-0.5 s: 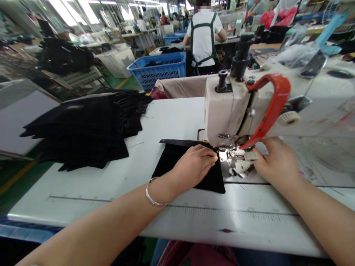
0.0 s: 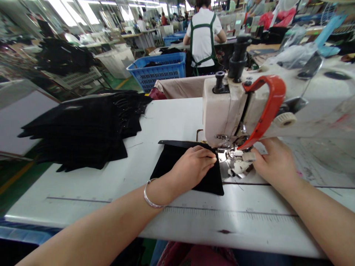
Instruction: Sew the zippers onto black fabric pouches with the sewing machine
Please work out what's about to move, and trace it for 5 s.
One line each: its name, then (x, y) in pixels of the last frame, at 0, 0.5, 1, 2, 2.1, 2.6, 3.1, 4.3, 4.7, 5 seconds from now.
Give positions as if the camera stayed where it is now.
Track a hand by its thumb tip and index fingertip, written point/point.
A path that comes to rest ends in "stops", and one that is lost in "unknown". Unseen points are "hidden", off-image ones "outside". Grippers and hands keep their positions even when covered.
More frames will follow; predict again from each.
black fabric zipper pouch: (185, 167) (185, 167) (185, 165) (193, 166) (193, 165) (186, 164) stops
pink thread snips: hidden hidden (282, 168) (265, 159) (264, 158) (292, 156) stops
left hand: (214, 163)/(219, 163) (214, 163)/(219, 163) (214, 162)/(218, 163) (190, 147)/(196, 149) (184, 149)/(194, 149) (214, 168)/(221, 163) (212, 167)/(219, 162) (212, 169)/(220, 165) (221, 190)/(220, 168) (214, 181)/(220, 174)

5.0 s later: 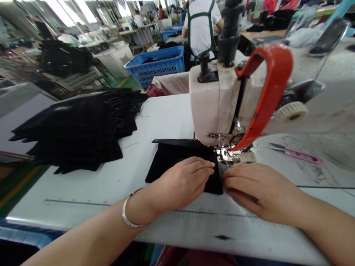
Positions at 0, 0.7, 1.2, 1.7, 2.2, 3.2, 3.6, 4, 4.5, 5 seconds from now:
black fabric zipper pouch: (182, 166) (184, 166) (183, 165) (182, 155) (185, 155) (184, 148) (186, 137) (186, 135) (179, 147) (200, 203)
left hand: (212, 183)/(218, 175) (210, 182)/(223, 171) (213, 182)/(219, 175) (214, 170)/(218, 164) (215, 177)/(220, 173) (212, 173)/(219, 173) (210, 156)/(214, 157) (209, 152)/(214, 155) (211, 154)/(213, 157) (206, 163)/(217, 159)
right hand: (232, 193)/(222, 190) (223, 195)/(218, 193) (226, 193)/(219, 193) (224, 187)/(218, 182) (228, 187)/(221, 182) (230, 179)/(218, 172) (226, 172)/(218, 163) (227, 171)/(217, 163) (226, 173)/(217, 164) (229, 178)/(217, 170)

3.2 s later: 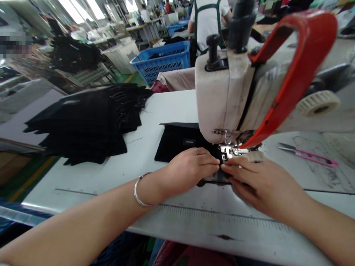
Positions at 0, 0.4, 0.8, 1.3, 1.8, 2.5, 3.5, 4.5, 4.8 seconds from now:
black fabric zipper pouch: (187, 144) (189, 133) (189, 132) (182, 144) (202, 201) (203, 195) (196, 184) (204, 188) (205, 188)
left hand: (215, 171)/(222, 172) (213, 154)/(218, 155) (213, 149)/(218, 153) (215, 151)/(216, 154) (209, 161)/(221, 157) (212, 168)/(221, 159) (186, 164)/(185, 174) (218, 243)/(233, 238) (221, 247)/(237, 239)
right hand: (234, 178)/(222, 170) (230, 170)/(221, 161) (231, 170)/(221, 161) (230, 172)/(221, 162) (233, 177)/(220, 168) (238, 179)/(224, 176) (208, 186)/(208, 175) (243, 259)/(234, 249) (243, 258)/(233, 249)

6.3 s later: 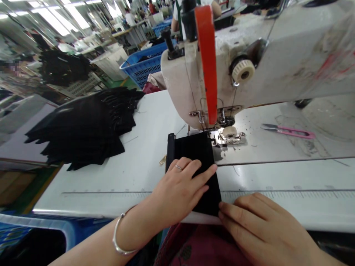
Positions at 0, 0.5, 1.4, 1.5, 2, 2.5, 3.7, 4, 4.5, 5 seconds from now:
black fabric zipper pouch: (193, 170) (191, 164) (186, 132) (185, 129) (184, 121) (177, 157) (183, 162) (181, 156) (180, 142) (180, 131)
left hand: (206, 186)/(216, 167) (210, 186)/(216, 165) (203, 159)/(210, 157) (203, 154)/(209, 154) (200, 137)/(206, 141) (204, 149)/(209, 147) (216, 182)/(216, 163) (213, 173)/(213, 158) (209, 154)/(210, 145) (205, 149)/(208, 143)
right hand: (237, 232)/(219, 221) (229, 207)/(217, 206) (217, 163)/(209, 157) (216, 158)/(209, 152) (216, 154)/(210, 146) (221, 155)/(211, 149) (227, 159)/(215, 158) (227, 158)/(212, 153) (227, 152)/(212, 145) (226, 141)/(230, 144)

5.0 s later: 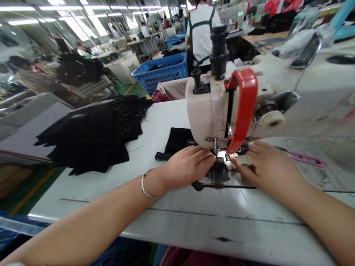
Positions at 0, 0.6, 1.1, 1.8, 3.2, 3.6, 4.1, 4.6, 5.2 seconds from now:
black fabric zipper pouch: (189, 146) (188, 151) (186, 151) (186, 146) (186, 147) (135, 224) hidden hidden hidden
black fabric zipper pouch: hidden hidden hidden hidden hidden hidden (34, 135) outside outside
left hand: (213, 167)/(216, 161) (213, 171)/(217, 166) (215, 170)/(218, 169) (215, 162)/(218, 165) (219, 171)/(218, 160) (152, 263)/(163, 246) outside (29, 114)/(12, 92) outside/(183, 226)
right hand: (235, 161)/(239, 164) (226, 179)/(225, 178) (225, 171)/(222, 170) (228, 165)/(220, 164) (232, 164)/(224, 161) (248, 168)/(231, 167) unknown

